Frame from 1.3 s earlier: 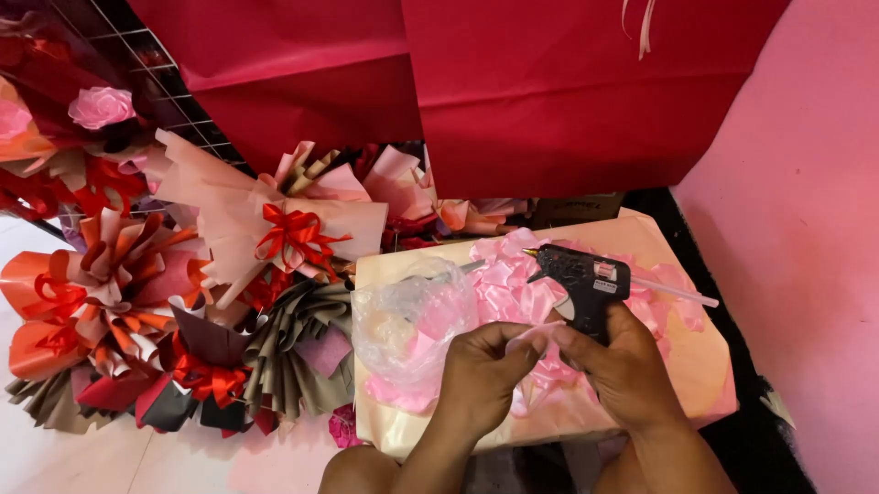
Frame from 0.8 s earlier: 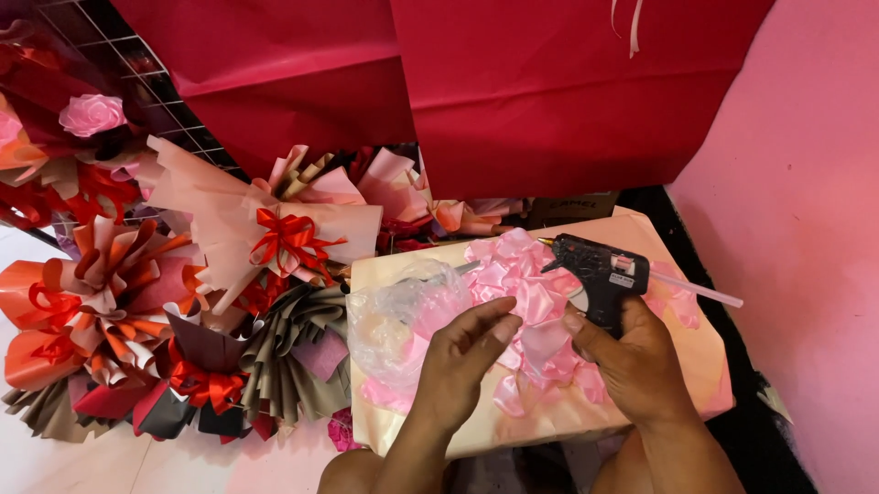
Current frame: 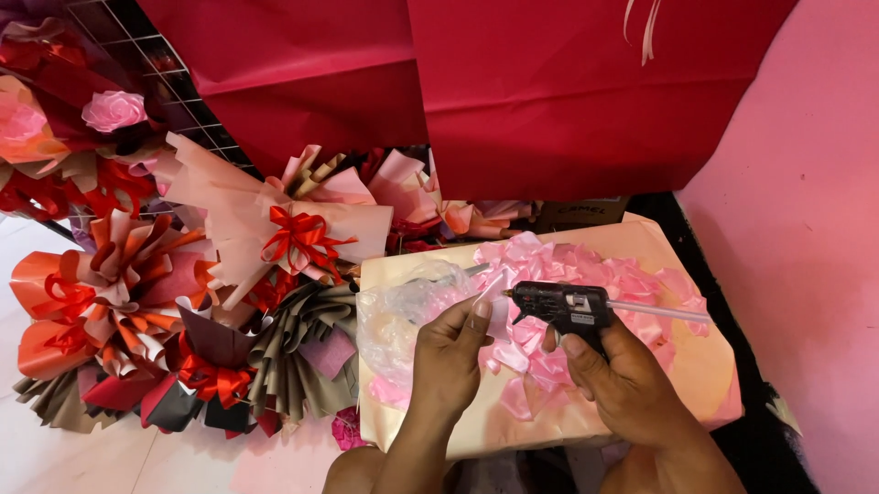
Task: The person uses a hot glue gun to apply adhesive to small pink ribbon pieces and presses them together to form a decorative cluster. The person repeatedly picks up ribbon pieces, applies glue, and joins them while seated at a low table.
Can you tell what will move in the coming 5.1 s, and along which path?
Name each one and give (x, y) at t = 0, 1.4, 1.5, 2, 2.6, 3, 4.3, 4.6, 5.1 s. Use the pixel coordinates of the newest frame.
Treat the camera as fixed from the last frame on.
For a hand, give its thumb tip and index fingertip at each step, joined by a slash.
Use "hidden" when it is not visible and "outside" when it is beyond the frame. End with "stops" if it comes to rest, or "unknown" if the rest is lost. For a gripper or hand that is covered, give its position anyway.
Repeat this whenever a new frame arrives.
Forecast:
black hot glue gun: (563, 306) (604, 282) (595, 286) (572, 313) (579, 297) (581, 293) (628, 273) (620, 273) (588, 302)
pink satin ribbon piece: (492, 302) (552, 354) (546, 368) (531, 361) (540, 350) (540, 344) (566, 332) (559, 336) (516, 312)
left hand: (485, 304)/(504, 304) (545, 349)/(558, 344) (543, 343)/(553, 346) (528, 327)/(499, 370) (548, 350)/(554, 350) (542, 348)/(538, 316) (500, 320)/(506, 317) (544, 357)/(549, 329) (504, 315)/(518, 329)
right hand: (569, 336)/(549, 342) (567, 330)/(575, 321) (557, 335)/(568, 322) (563, 347)/(545, 334) (559, 339)/(565, 330) (553, 344)/(559, 321) (595, 313)/(598, 305) (588, 317)/(593, 308) (542, 348)/(556, 325)

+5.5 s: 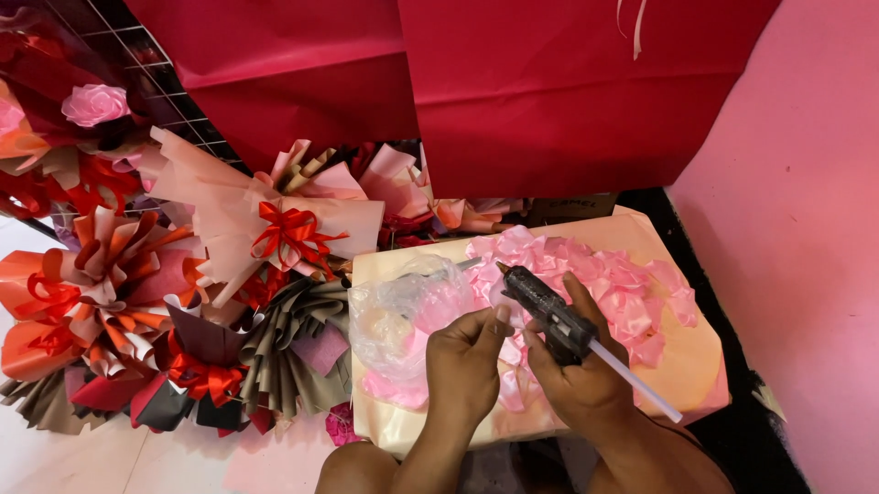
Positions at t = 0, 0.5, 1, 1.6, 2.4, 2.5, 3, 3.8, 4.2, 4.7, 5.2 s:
black hot glue gun: (551, 313) (586, 292) (593, 278) (594, 274) (677, 260) (675, 261) (636, 265) (630, 266) (546, 291) (563, 289) (540, 301)
pink satin ribbon piece: (510, 309) (528, 307) (527, 303) (538, 300) hidden hidden hidden hidden hidden hidden hidden
pink satin ribbon piece: hidden hidden hidden hidden hidden hidden hidden (400, 293) (525, 367) (491, 321) (496, 325)
left hand: (504, 309)/(515, 326) (531, 338)/(528, 325) (527, 325)/(536, 329) (508, 325)/(529, 313) (502, 313)/(496, 284) (459, 301)/(464, 293) (436, 341)/(414, 328) (397, 296)/(388, 277) (498, 323)/(492, 301) (481, 317)/(473, 291) (486, 315)/(486, 283)
right hand: (529, 336)/(571, 279) (540, 325)/(558, 312) (544, 325)/(560, 309) (551, 318)/(566, 306) (655, 280)/(644, 281) (649, 281)/(643, 282) (614, 284)/(601, 287) (606, 284)/(598, 286) (523, 334)/(533, 314) (556, 320)/(538, 300) (538, 332)/(528, 326)

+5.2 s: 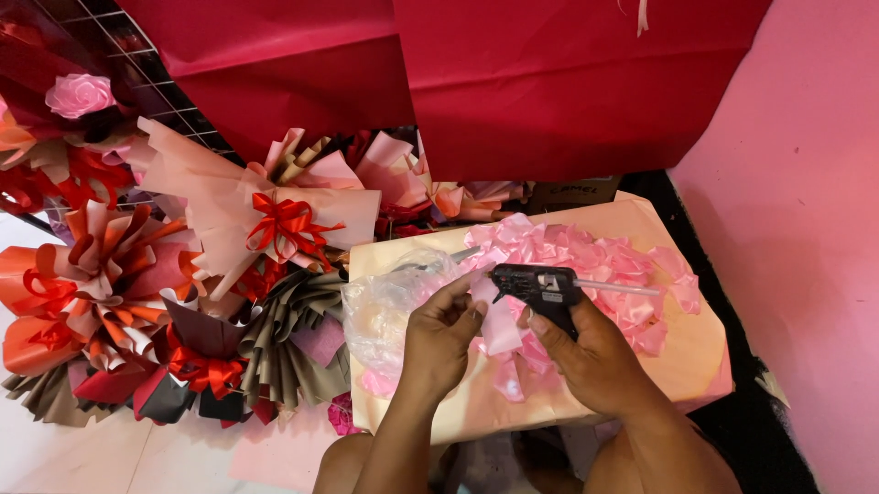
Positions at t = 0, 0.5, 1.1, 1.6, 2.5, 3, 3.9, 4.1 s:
black hot glue gun: (538, 288) (526, 313) (546, 304) (554, 283) (565, 269) (558, 272) (576, 281) (571, 284)
pink satin ribbon piece: (494, 313) (452, 281) (467, 286) (489, 289) (491, 301) (488, 283) (514, 349) (513, 348)
left hand: (484, 303)/(484, 270) (443, 284)/(453, 313) (457, 289)/(467, 322) (484, 299)/(503, 311) (515, 315)/(495, 307) (486, 296)/(499, 300) (507, 329)/(522, 322) (506, 328)/(522, 330)
right hand: (537, 320)/(526, 313) (532, 343)/(518, 311) (524, 341)/(555, 258) (526, 315)/(547, 264) (529, 317)/(540, 307) (529, 312)/(540, 308) (550, 327)/(540, 323) (551, 325)/(537, 318)

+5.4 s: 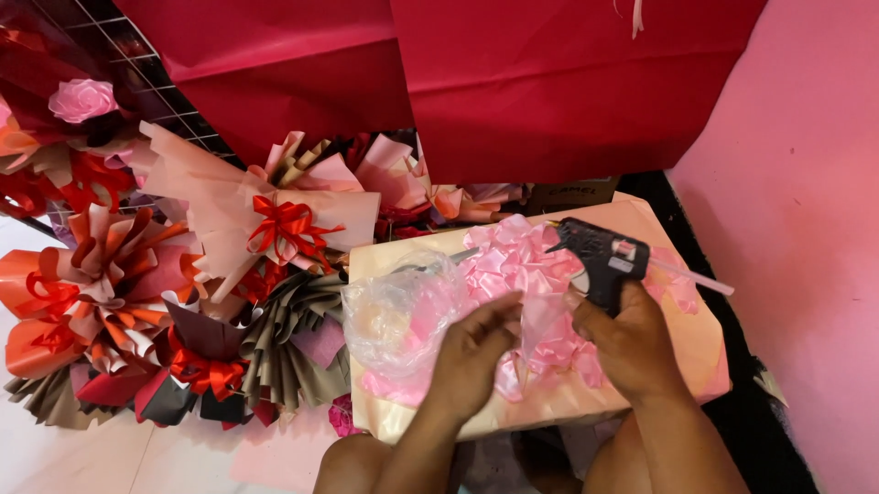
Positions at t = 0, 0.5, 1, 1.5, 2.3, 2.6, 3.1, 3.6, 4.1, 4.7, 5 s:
black hot glue gun: (604, 255) (591, 260) (591, 260) (544, 292) (547, 300) (585, 262) (575, 271) (551, 310) (560, 302) (572, 277) (603, 261)
pink satin ribbon piece: (543, 318) (544, 325) (497, 317) (477, 298) (450, 282) (516, 323) (527, 362) (523, 364) (518, 340) (534, 344) (548, 320)
left hand: (513, 332)/(522, 294) (407, 283)/(436, 327) (486, 304)/(497, 307) (467, 295)/(485, 295) (437, 282)/(451, 310) (502, 322)/(513, 338) (522, 326)/(529, 339) (524, 328)/(528, 339) (528, 331)/(528, 331) (527, 336)/(546, 321) (441, 299)/(454, 301)
right hand: (571, 295)/(574, 289) (564, 307)/(579, 304) (577, 289)/(580, 311) (540, 322)/(530, 320) (545, 329)/(532, 314) (556, 310)/(558, 290) (543, 320)/(544, 315) (551, 340)/(546, 276) (555, 335)/(538, 304) (551, 316)/(565, 321) (574, 305)/(584, 305)

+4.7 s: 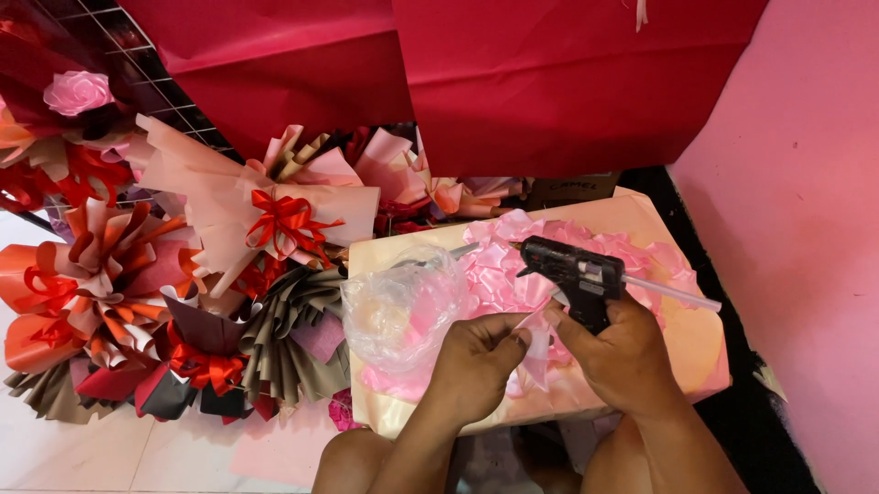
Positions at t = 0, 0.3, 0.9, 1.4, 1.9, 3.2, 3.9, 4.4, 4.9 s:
black hot glue gun: (574, 272) (605, 256) (609, 253) (561, 294) (554, 299) (582, 262) (588, 259) (682, 245) (619, 246)
pink satin ribbon piece: (536, 339) (550, 315) (548, 320) (488, 276) (503, 288) (525, 295) (532, 285) hidden hidden
left hand: (528, 331)/(548, 316) (442, 294)/(455, 295) (531, 332)/(534, 350) (483, 291)/(502, 312) (488, 298)/(516, 317) (533, 320)/(528, 331) (498, 311)/(519, 290) (497, 288)/(497, 270) (392, 312)/(403, 304)
right hand: (553, 311)/(567, 316) (576, 299)/(586, 300) (577, 291)/(583, 293) (528, 336)/(559, 261) (531, 320)/(578, 265) (537, 313)/(545, 298) (560, 291)/(567, 299) (681, 257)/(657, 253) (608, 264)/(595, 270)

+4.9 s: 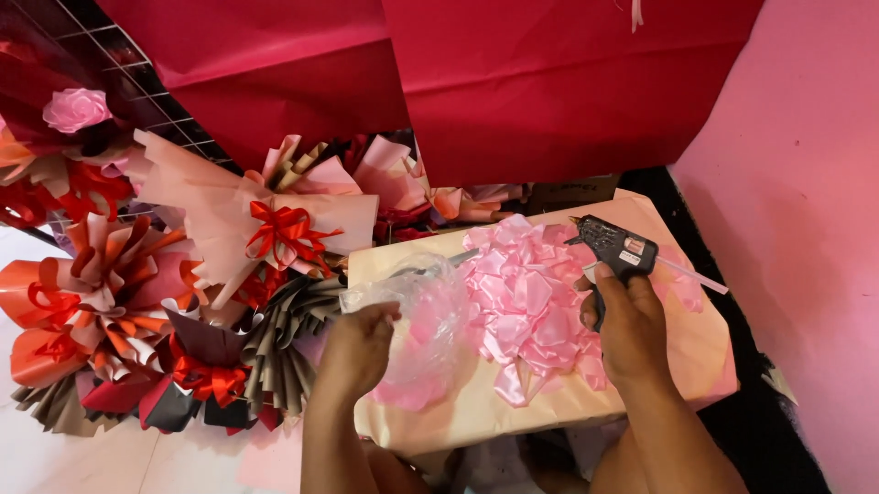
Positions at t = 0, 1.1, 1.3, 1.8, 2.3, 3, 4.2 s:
black hot glue gun: (617, 250) (592, 252) (592, 252) (581, 254) (570, 258) (620, 246) (573, 258)
pink satin ribbon piece: hidden (401, 311) (390, 296) (398, 272) (523, 302) (558, 272) (517, 309)
pink satin ribbon piece: hidden hidden hidden hidden hidden (385, 289) (379, 324)
left hand: (391, 321)/(402, 312) (395, 306)/(396, 316) (378, 287)/(379, 299) (365, 279)/(375, 282) (476, 315)/(480, 301) (397, 280)/(395, 266) (513, 319)/(506, 292)
right hand: (606, 269)/(594, 274) (582, 273)/(573, 287) (582, 274)/(573, 285) (573, 275)/(564, 288) (537, 303)/(556, 299) (577, 278)/(594, 275) (539, 306)/(551, 282)

